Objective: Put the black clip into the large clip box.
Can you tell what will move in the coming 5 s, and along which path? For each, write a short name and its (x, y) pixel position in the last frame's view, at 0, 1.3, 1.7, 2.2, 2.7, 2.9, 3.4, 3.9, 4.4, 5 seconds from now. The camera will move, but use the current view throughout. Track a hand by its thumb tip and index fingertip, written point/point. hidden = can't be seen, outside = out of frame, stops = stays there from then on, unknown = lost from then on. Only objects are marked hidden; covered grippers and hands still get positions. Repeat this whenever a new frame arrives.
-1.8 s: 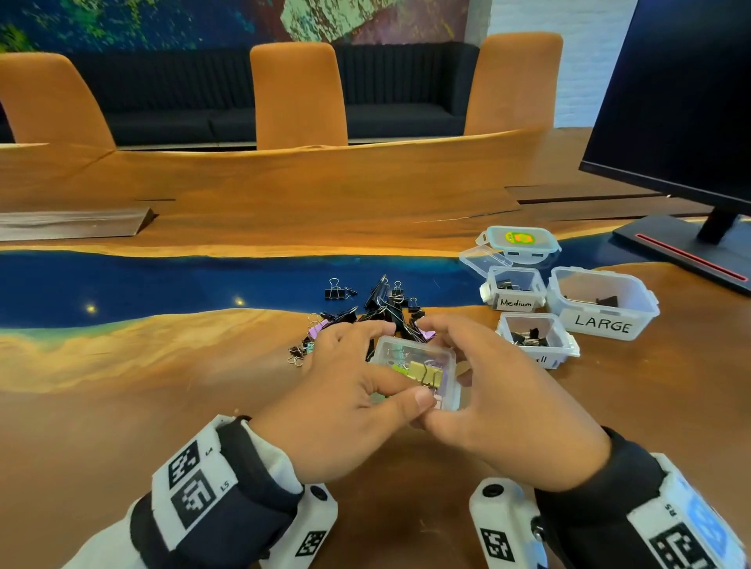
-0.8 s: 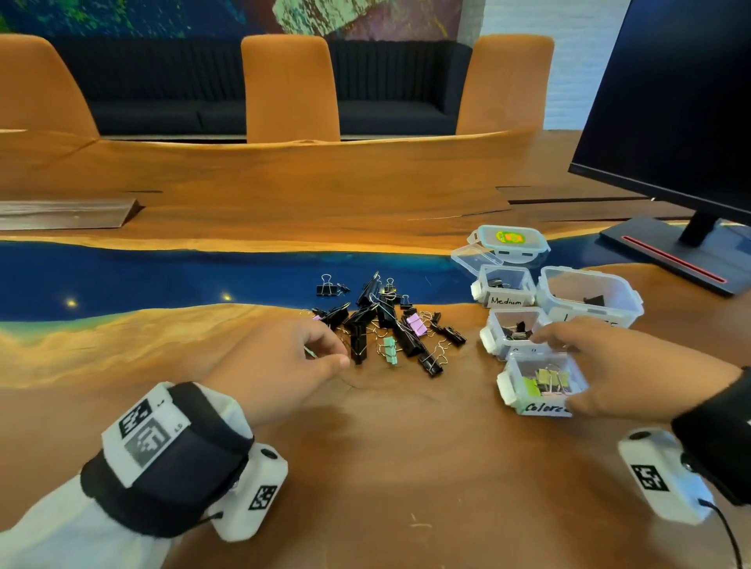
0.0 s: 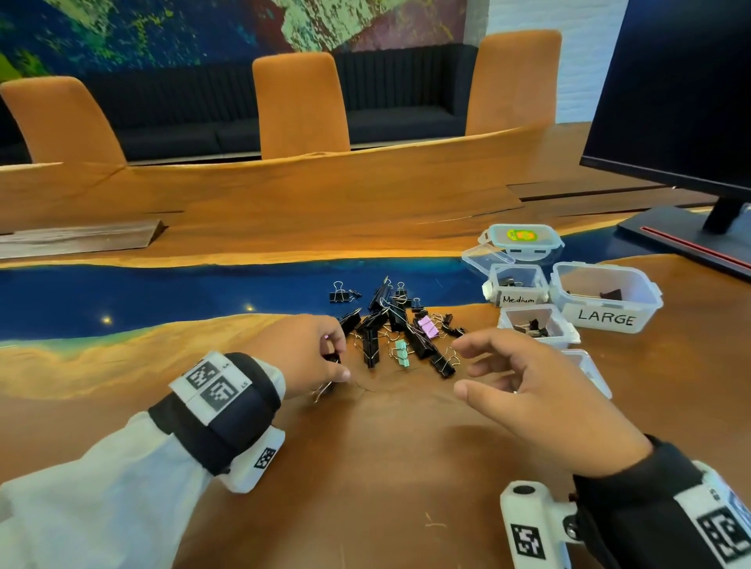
clear box labeled LARGE: (604, 297) (604, 297) (604, 297) (604, 297) (597, 296) (598, 295) (534, 318) (452, 416) (443, 433) (455, 407)
large black binder clip: (331, 360) (412, 375) (429, 395) (407, 386) (394, 356) (387, 346) (405, 323) (409, 410) (407, 430) (432, 404)
left hand: (353, 371)/(346, 352) (404, 378)/(410, 366) (408, 394)/(420, 370) (390, 377)/(402, 369) (376, 346)/(397, 326) (368, 336)/(380, 313) (380, 303)/(394, 286) (431, 371)/(423, 373) (440, 378)/(415, 384) (431, 390)/(439, 386)
right hand: (455, 388)/(450, 346) (457, 344)/(453, 354) (445, 353)/(423, 345) (445, 342)/(443, 298) (622, 330)/(610, 254) (615, 318)/(611, 237) (555, 385)/(542, 238) (464, 485)/(456, 320) (455, 503)/(449, 330) (468, 477)/(456, 323)

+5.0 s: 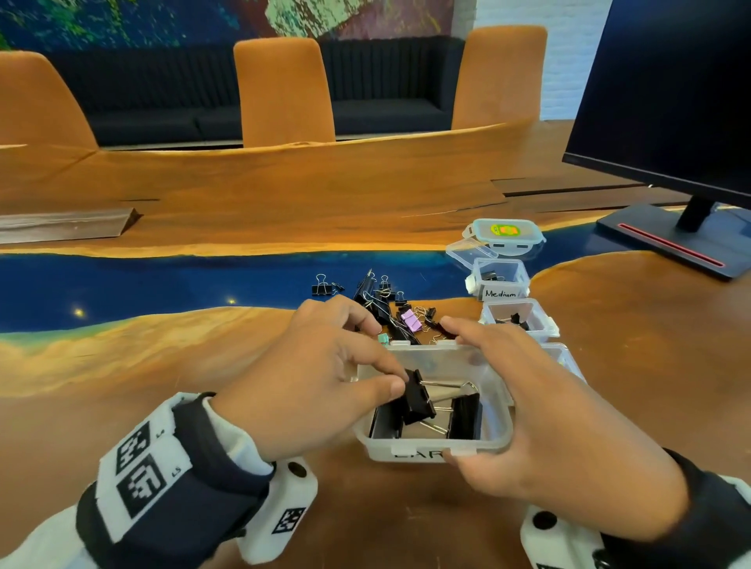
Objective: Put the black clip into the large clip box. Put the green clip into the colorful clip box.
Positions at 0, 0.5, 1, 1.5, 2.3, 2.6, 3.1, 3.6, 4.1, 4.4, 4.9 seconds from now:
clear box labeled Colored: (564, 360) (564, 360) (564, 360) (564, 360) (564, 360) (564, 360) (564, 360) (564, 360) (564, 360) (530, 385) (474, 436)
clear box labeled LARGE: (435, 402) (460, 361) (587, 277) (584, 296) stops
large black binder clip: (413, 399) (563, 289) stops
mint green binder clip: hidden hidden hidden (305, 340) (330, 357) (406, 351) (427, 385) (447, 381) (415, 382) (420, 385) (439, 440)
left hand: (413, 385)/(421, 380) (398, 346)/(416, 329) (369, 351)/(380, 337) (351, 343)/(348, 333) (338, 367)/(336, 355) (417, 362)/(400, 356) (437, 397)/(424, 381) (445, 395)/(433, 385) (395, 364)/(395, 361) (397, 366)/(396, 358) (441, 398)/(455, 384)
right hand: (449, 471)/(438, 317) (485, 431)/(464, 290) (612, 300)/(594, 237) (576, 308)/(574, 231) (471, 378)/(468, 320) (434, 414)/(436, 362) (453, 383)/(445, 373) (446, 388)/(445, 403) (518, 371)/(501, 324) (532, 415)/(510, 328) (459, 490)/(438, 364)

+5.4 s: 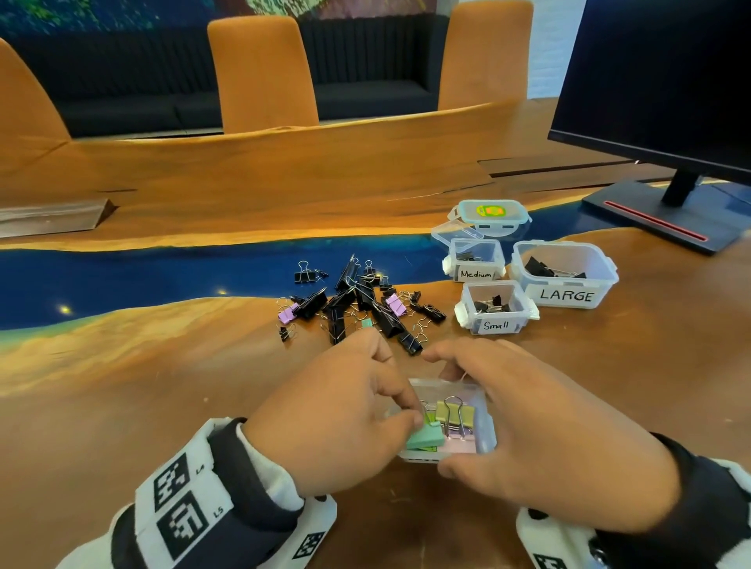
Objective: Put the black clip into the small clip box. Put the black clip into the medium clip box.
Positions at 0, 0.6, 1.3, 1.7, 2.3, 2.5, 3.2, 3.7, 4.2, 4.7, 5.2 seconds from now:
clear box labeled Colored: (448, 422) (521, 364) (523, 355) (525, 346) stops
clear box labeled Small: (495, 309) (495, 309) (495, 309) (495, 309) (495, 309) (495, 309) (495, 309) (485, 303) (467, 281) (419, 364) (481, 302)
mint green binder clip: (425, 435) (513, 357) stops
small black binder clip: (290, 390) (290, 390) (324, 396) (351, 386) (411, 366) (415, 365) (401, 370) (366, 351) (361, 333) hidden hidden
left hand: (432, 414)/(430, 415) (307, 346)/(309, 332) (334, 381)/(319, 384) (415, 369)/(395, 374) (415, 371)/(393, 372) (427, 382)/(406, 387) (389, 357)/(388, 348) (354, 344)/(349, 334) (355, 327)/(350, 321) (395, 346)/(399, 342) (330, 311)/(328, 319)
right hand: (437, 482)/(413, 350) (526, 388)/(505, 321) (450, 372)/(448, 344) (408, 386)/(405, 383) (419, 376)/(419, 376) (426, 364)/(419, 389) (428, 359)/(432, 360) (499, 307)/(473, 273) (477, 305)/(455, 255) (426, 396)/(385, 325) (499, 314)/(470, 272)

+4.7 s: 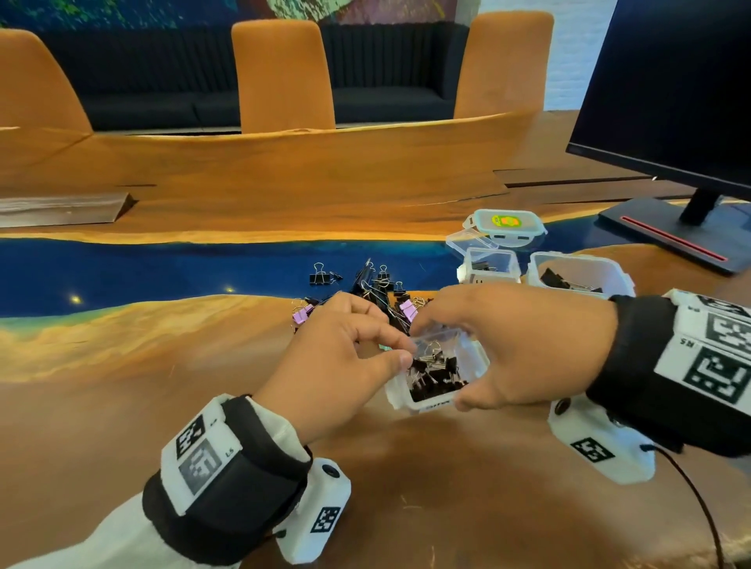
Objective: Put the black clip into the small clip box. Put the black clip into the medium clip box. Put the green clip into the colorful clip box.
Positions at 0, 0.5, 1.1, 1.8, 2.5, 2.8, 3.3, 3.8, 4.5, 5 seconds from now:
clear box labeled Small: (438, 372) (496, 312) (503, 315) stops
small black binder clip: hidden hidden (300, 332) (429, 384) (425, 389) (430, 386) (427, 385) (414, 387) (503, 301) hidden
left hand: (412, 353)/(418, 349) (349, 315)/(347, 323) (304, 339)/(300, 330) (434, 397)/(421, 381) (425, 394)/(417, 383) (413, 394)/(434, 372) (433, 400)/(425, 385) (407, 383)/(418, 384) (381, 361)/(388, 349) (312, 311)/(323, 314)
right hand: (443, 404)/(403, 331) (514, 326)/(486, 282) (470, 333)/(450, 275) (438, 387)/(429, 379) (429, 395)/(435, 399) (441, 383)/(446, 386) (437, 383)/(443, 388) (436, 370)/(428, 385) (511, 283)/(518, 294) (427, 305)/(431, 302)

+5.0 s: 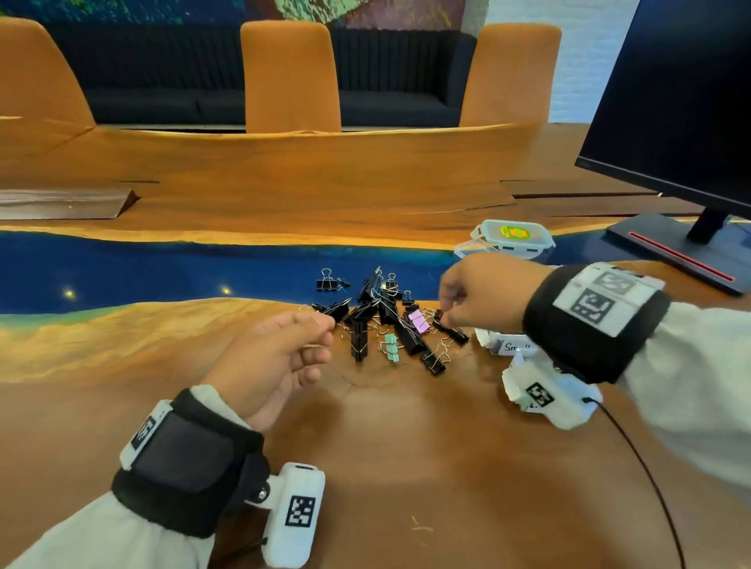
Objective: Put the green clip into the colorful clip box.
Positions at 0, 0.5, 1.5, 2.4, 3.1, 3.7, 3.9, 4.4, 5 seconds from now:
clear box labeled Colored: (522, 379) (522, 379) (522, 379) (522, 379) (522, 379) (522, 379) (543, 383) (455, 401) (446, 414)
mint green binder clip: (391, 347) (379, 340) (379, 373) (368, 335) (366, 337) (365, 333) (363, 332) (414, 360) (412, 377)
left hand: (324, 321)/(335, 324) (315, 322)/(325, 322) (369, 349)/(385, 337) (377, 364)/(386, 360) (373, 341)/(380, 327) (363, 331)/(374, 327) (360, 330)/(370, 318) (424, 375)/(412, 345) (427, 388)/(408, 368)
right hand: (441, 317)/(444, 314) (388, 332)/(388, 335) (384, 373)/(384, 361) (379, 335)/(382, 334) (384, 324)/(377, 332) (530, 371)/(520, 324) (567, 421)/(537, 347) (450, 450)/(447, 343) (427, 455)/(432, 349)

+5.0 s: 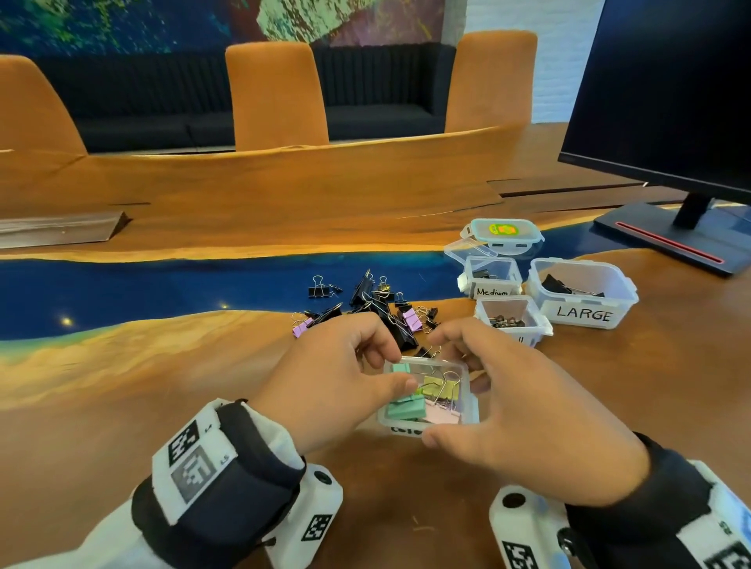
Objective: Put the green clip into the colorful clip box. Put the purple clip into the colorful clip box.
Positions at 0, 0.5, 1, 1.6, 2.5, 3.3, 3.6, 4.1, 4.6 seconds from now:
clear box labeled Colored: (428, 399) (431, 404) (434, 401) (540, 382) stops
mint green binder clip: (401, 372) (405, 397) (523, 365) stops
purple binder clip: (302, 327) (302, 327) (303, 327) (305, 328) (323, 354) (426, 351) (427, 351) (437, 352) (408, 350)
left hand: (419, 382)/(398, 364) (411, 370)/(406, 374) (407, 348)/(389, 334) (297, 321)/(312, 306) (314, 342)/(323, 343) (411, 363)/(401, 355) (410, 372)/(397, 364) (397, 383)/(402, 365) (372, 364)/(373, 348)
right hand: (421, 449)/(420, 342) (425, 455)/(425, 353) (436, 449)/(433, 351) (552, 381)/(541, 317) (495, 368)/(489, 334) (444, 348)/(431, 331) (426, 375)/(407, 339) (417, 372)/(430, 352) (519, 289)/(503, 270)

